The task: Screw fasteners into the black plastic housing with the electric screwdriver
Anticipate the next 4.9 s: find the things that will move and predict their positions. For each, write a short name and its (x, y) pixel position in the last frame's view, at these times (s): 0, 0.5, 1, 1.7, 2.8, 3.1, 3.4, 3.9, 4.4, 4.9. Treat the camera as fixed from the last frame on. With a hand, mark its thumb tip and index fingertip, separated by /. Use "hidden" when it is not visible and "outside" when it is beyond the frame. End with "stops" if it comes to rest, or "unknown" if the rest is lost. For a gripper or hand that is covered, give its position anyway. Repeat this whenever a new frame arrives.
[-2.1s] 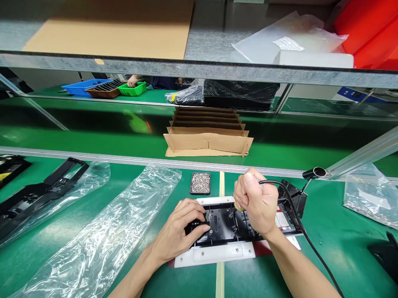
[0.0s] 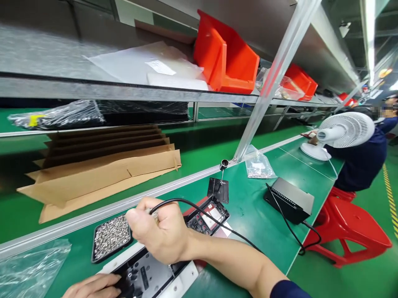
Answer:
yellow corded electric screwdriver: hidden (142, 238) (143, 241) (143, 247) (142, 247) (141, 248) stops

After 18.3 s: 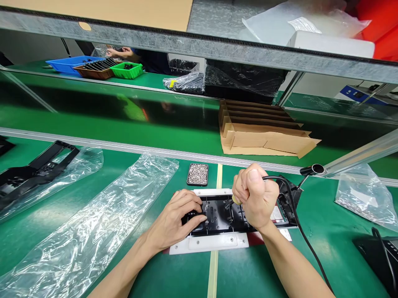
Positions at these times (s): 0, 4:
yellow corded electric screwdriver: (237, 198) (245, 184)
right hand: (247, 169)/(248, 191) (242, 170)/(237, 186)

